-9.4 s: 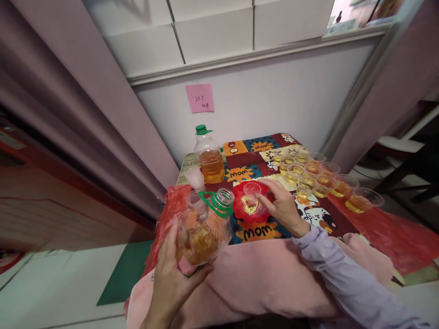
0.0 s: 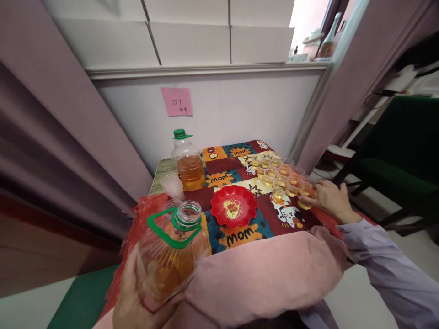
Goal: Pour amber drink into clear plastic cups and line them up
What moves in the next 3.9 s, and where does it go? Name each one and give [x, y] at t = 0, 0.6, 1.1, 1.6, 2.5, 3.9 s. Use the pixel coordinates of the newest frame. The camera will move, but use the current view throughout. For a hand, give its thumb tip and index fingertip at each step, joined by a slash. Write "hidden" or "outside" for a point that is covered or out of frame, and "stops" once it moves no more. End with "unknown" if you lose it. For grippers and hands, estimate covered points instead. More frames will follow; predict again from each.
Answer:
open plastic bottle with pink label and green handle: hidden [187, 257] [179, 255] [181, 256] [193, 264] [179, 248]
clear plastic cup: [174, 205] [174, 205] [174, 205] [174, 205] hidden [232, 200]
right hand: [302, 193]/[311, 192] [234, 199]/[232, 197] [266, 185]/[267, 178] [267, 188]/[269, 180] unknown

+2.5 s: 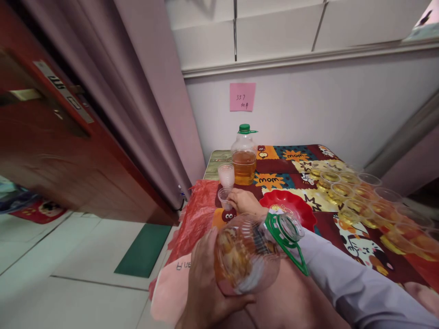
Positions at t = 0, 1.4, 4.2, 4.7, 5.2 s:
open plastic bottle with pink label and green handle: [248, 252] [235, 232] [244, 229] stops
left hand: [247, 290]/[211, 233] [242, 266]/[206, 215] unknown

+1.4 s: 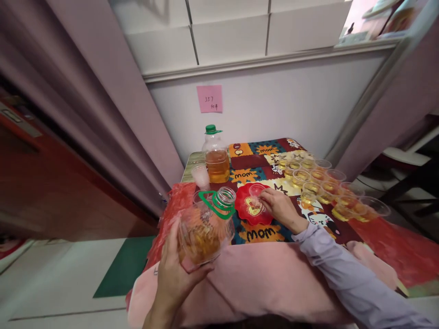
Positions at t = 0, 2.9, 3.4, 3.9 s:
open plastic bottle with pink label and green handle: [205, 229] [214, 225] stops
right hand: [259, 199]/[259, 203] [249, 195]/[232, 198] [243, 196]/[230, 201] [246, 192]/[229, 198]

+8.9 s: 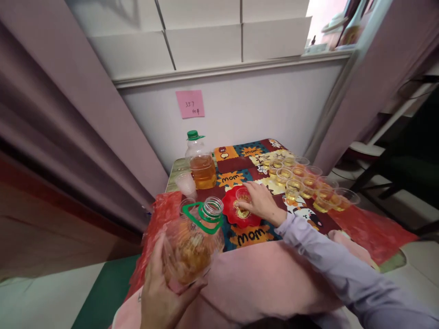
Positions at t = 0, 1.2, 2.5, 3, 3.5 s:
open plastic bottle with pink label and green handle: hidden [190, 242] [193, 244] [196, 252] [189, 254]
clear plastic cup: [242, 199] [300, 195] [295, 205] stops
right hand: [237, 203]/[241, 186] [292, 196]/[295, 170] [302, 198]/[302, 184] [211, 209]/[208, 214] unknown

